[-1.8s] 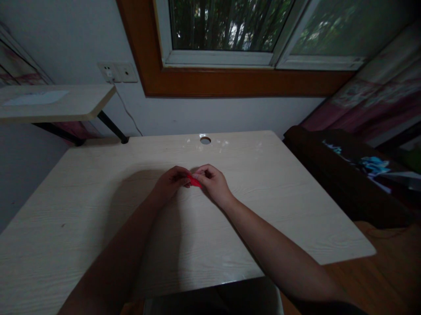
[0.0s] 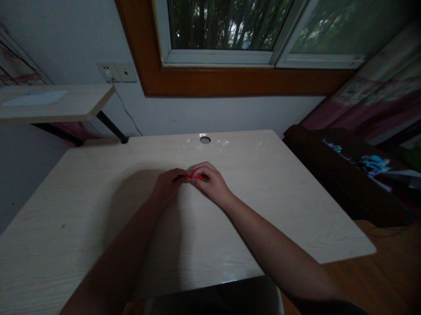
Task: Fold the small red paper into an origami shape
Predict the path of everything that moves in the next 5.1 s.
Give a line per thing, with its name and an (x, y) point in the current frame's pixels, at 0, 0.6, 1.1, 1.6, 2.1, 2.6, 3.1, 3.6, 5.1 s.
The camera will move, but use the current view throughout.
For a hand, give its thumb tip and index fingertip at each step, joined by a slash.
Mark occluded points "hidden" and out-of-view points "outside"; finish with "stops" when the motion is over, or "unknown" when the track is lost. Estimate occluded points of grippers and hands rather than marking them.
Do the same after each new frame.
right hand: (191, 179)/(193, 180) (192, 177)/(194, 179) (192, 178)/(193, 178) (195, 177)/(193, 180) (195, 177)/(194, 180) (195, 177)/(193, 180) (194, 177)/(192, 179) (193, 178)/(193, 179) (194, 175)/(196, 169)

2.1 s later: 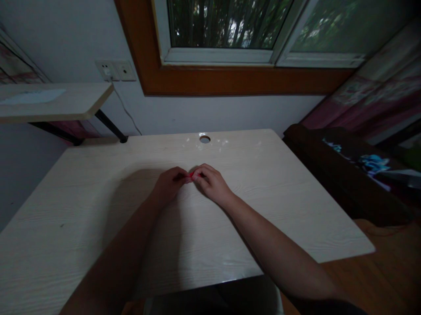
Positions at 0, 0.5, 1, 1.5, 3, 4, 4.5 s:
left hand: (190, 179)/(188, 177) (190, 179)/(187, 178) (186, 175)/(186, 176) (188, 175)/(185, 174) (186, 172)/(184, 171) stops
right hand: (195, 176)/(193, 179) (194, 177)/(192, 179) (194, 177)/(192, 179) (193, 178)/(193, 179) (193, 174)/(196, 168) stops

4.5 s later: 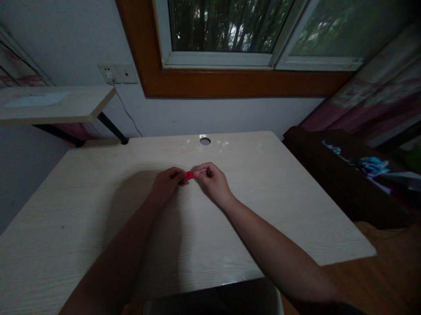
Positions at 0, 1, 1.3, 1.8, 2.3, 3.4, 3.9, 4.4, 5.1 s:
left hand: (185, 173)/(185, 176) (189, 178)/(188, 180) (187, 177)/(186, 179) (184, 170)/(186, 169) (178, 167)/(182, 166) (184, 180)/(184, 176) (182, 179)/(184, 175) (183, 181)/(183, 175) (185, 181)/(186, 178)
right hand: (195, 173)/(198, 171) (192, 177)/(190, 179) (195, 177)/(193, 177) (198, 172)/(196, 173) (199, 170)/(196, 172) (200, 168)/(197, 174) (205, 168)/(199, 166) (194, 178)/(192, 175) (189, 182)/(190, 180)

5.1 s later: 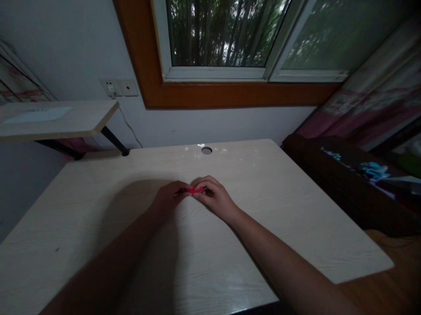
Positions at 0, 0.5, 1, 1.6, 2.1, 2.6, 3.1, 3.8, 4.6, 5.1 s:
left hand: (189, 193)/(190, 190) (189, 194)/(191, 190) (189, 193)/(189, 190) (190, 193)/(188, 190) (190, 192)/(186, 189) (191, 193)/(187, 188) (189, 189)/(185, 185) (191, 194)/(190, 187) (190, 193)/(189, 187) (188, 188)/(185, 183)
right hand: (195, 194)/(195, 192) (196, 192)/(197, 193) (196, 190)/(198, 192) (197, 190)/(197, 193) (196, 190)/(196, 192) (195, 191)/(196, 192) (196, 190)/(199, 180) (193, 192)/(196, 184) (194, 193)/(195, 181) (201, 184)/(204, 176)

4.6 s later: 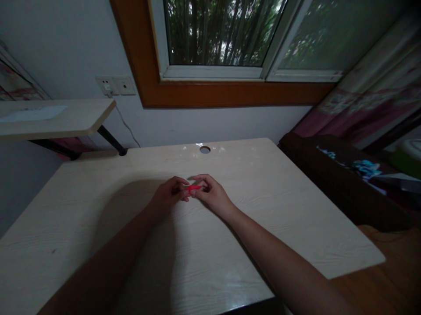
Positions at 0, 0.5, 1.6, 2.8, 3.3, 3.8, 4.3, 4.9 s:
right hand: (192, 192)/(193, 180) (199, 183)/(202, 175) (193, 189)/(194, 177) (196, 185)/(198, 178) (191, 191)/(190, 189) (191, 191)/(189, 192) (192, 188)/(191, 190) (192, 189)/(192, 185)

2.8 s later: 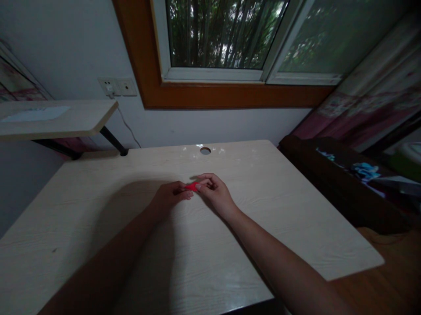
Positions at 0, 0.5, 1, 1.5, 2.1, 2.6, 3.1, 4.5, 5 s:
left hand: (191, 193)/(189, 194) (187, 188)/(186, 189) (185, 188)/(185, 190) (186, 188)/(187, 181) (186, 189)/(187, 181) (187, 189)/(184, 186) (186, 189)/(185, 189) (188, 191)/(185, 185) (191, 194)/(190, 182)
right hand: (197, 186)/(199, 179) (192, 192)/(191, 190) (191, 192)/(189, 192) (193, 188)/(192, 190) (192, 190)/(193, 186) (193, 189)/(194, 186) (194, 191)/(193, 190) (194, 190)/(195, 178) (197, 188)/(195, 183)

